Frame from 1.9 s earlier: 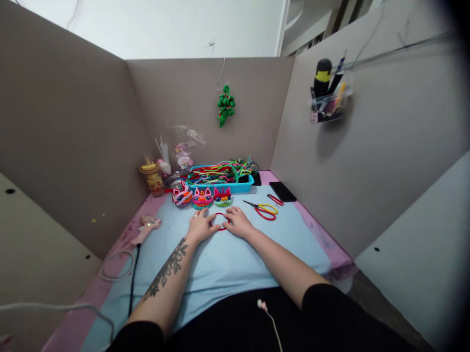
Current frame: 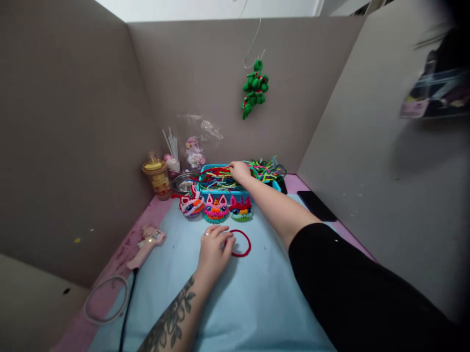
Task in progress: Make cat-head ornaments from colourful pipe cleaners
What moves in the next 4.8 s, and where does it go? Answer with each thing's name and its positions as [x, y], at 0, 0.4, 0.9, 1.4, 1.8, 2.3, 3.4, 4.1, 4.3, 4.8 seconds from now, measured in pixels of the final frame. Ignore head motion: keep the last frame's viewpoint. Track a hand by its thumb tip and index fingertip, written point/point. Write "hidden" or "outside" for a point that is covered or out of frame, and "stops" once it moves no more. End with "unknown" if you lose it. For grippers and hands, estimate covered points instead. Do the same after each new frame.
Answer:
red pipe cleaner: hidden hidden hidden [227, 124] [288, 173] [254, 232] [224, 288] [224, 294] [223, 297] [222, 298]
left hand: [233, 240]/[235, 237] [232, 241]/[236, 239] [232, 241]/[236, 239] [233, 242]/[237, 239] [233, 234]/[236, 231] [213, 223]/[212, 224] [235, 243]/[234, 243] [241, 249]/[237, 250] stops
right hand: [231, 168]/[228, 168] [226, 165]/[224, 166] [223, 170]/[222, 171] [243, 138]/[239, 139] [252, 187]/[254, 184] [250, 231]/[251, 228] [245, 239]/[244, 232] [242, 242]/[239, 233] [241, 242]/[238, 234] [240, 245]/[236, 237]

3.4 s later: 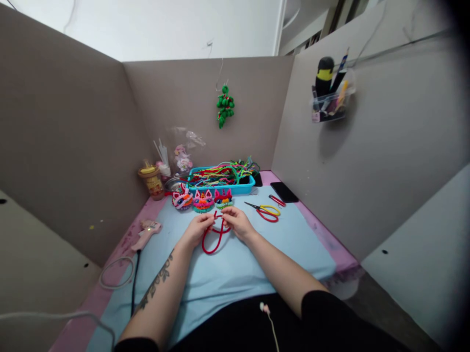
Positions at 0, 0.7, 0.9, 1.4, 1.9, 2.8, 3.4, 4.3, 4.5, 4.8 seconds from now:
red pipe cleaner: [209, 252] [210, 257] [209, 259] [208, 259] [209, 259] [220, 216] [227, 214] stops
left hand: [216, 219]/[216, 221] [221, 223]/[219, 227] [221, 224]/[219, 227] [222, 225]/[219, 228] [222, 226]/[220, 228] [206, 218]/[211, 215] [218, 225]/[217, 224] stops
right hand: [223, 216]/[223, 212] [221, 219]/[220, 215] [221, 219]/[219, 215] [220, 221]/[218, 217] [220, 221]/[218, 218] [237, 204]/[239, 206] [240, 203]/[242, 205] stops

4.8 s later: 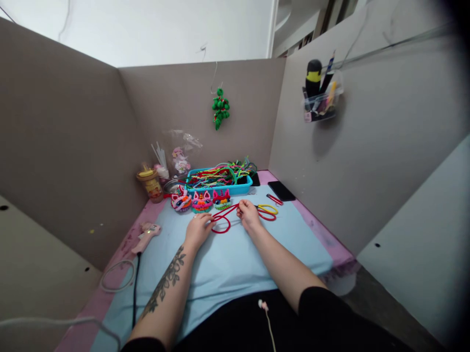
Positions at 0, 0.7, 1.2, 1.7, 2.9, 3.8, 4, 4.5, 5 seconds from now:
red pipe cleaner: [225, 211] [225, 211] [225, 211] [224, 210] [207, 212] [197, 231] [197, 231] [199, 235] [199, 235]
scissors with red and yellow handles: [265, 211] [265, 211] [265, 211] [265, 211] [265, 211] [258, 210] [258, 205] [235, 220] [222, 232]
left hand: [214, 223]/[215, 221] [214, 221]/[211, 221] [212, 219]/[208, 220] [209, 216]/[205, 216] [193, 207]/[195, 204] [190, 210]/[193, 210] [192, 210]/[194, 211] [204, 211]/[206, 213] [205, 212]/[208, 214]
right hand: [238, 202]/[241, 204] [239, 201]/[241, 204] [239, 202]/[241, 204] [237, 203]/[239, 206] [224, 217]/[223, 219] [265, 211]/[262, 210] [263, 208]/[260, 204] [236, 212]/[231, 224] [232, 220]/[219, 241]

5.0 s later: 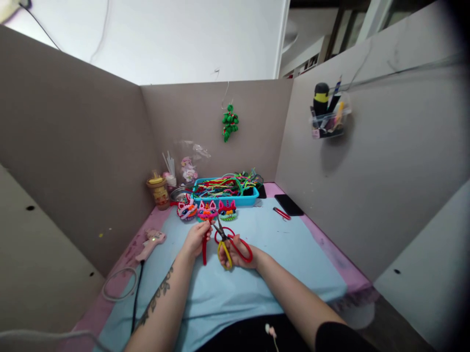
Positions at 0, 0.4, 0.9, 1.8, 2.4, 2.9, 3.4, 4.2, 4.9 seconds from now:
scissors with red and yellow handles: [229, 244] [230, 243] [231, 244] [267, 222] [271, 228] hidden hidden hidden [274, 230]
curled green pipe cleaner: hidden hidden hidden hidden hidden hidden hidden [191, 188] [203, 168]
left hand: [212, 222]/[214, 224] [214, 224]/[216, 227] [222, 232]/[220, 239] [212, 224]/[214, 227] [199, 219]/[203, 221] stops
right hand: [239, 233]/[224, 254] [239, 231]/[224, 253] [240, 228]/[224, 252] [264, 212]/[263, 224] [268, 225]/[271, 225] [202, 196]/[201, 193] unknown

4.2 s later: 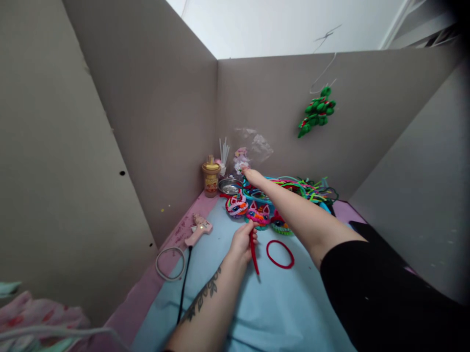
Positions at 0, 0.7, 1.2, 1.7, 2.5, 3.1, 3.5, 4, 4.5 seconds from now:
red pipe cleaner: hidden hidden hidden hidden [264, 151] [294, 257] [297, 253] [333, 248] [296, 304]
curled green pipe cleaner: [245, 180] [269, 161] hidden hidden hidden hidden hidden hidden hidden
left hand: [253, 217]/[256, 225] [251, 218]/[254, 224] [251, 219]/[254, 225] [253, 219]/[255, 224] [250, 218]/[253, 223] [261, 227]/[263, 232] [254, 222]/[257, 226] [253, 220]/[255, 222] [267, 230]/[268, 231]
right hand: [241, 166]/[241, 176] [293, 145]/[275, 156] [273, 172]/[268, 174] unknown

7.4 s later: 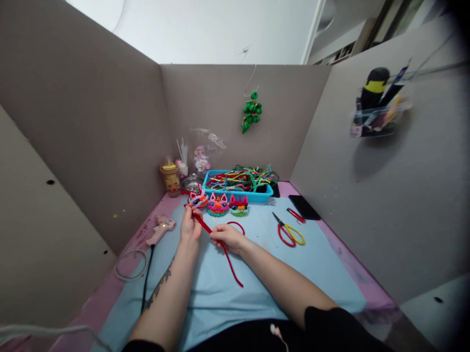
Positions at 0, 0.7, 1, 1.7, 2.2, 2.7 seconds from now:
red pipe cleaner: [203, 224] [215, 210] [215, 218] [209, 239] stops
red pipe cleaner: [223, 245] [251, 237] [251, 238] [236, 221] [236, 219] [237, 210]
left hand: [189, 206]/[190, 206] [225, 223]/[228, 219] [232, 228]/[240, 221] [230, 224]/[231, 224] [229, 223]/[229, 222] [224, 218]/[225, 221]
right hand: [209, 236]/[212, 238] [235, 223]/[238, 226] [234, 226]/[232, 229] [235, 223]/[232, 222] [235, 220]/[231, 221] [283, 229]/[286, 228]

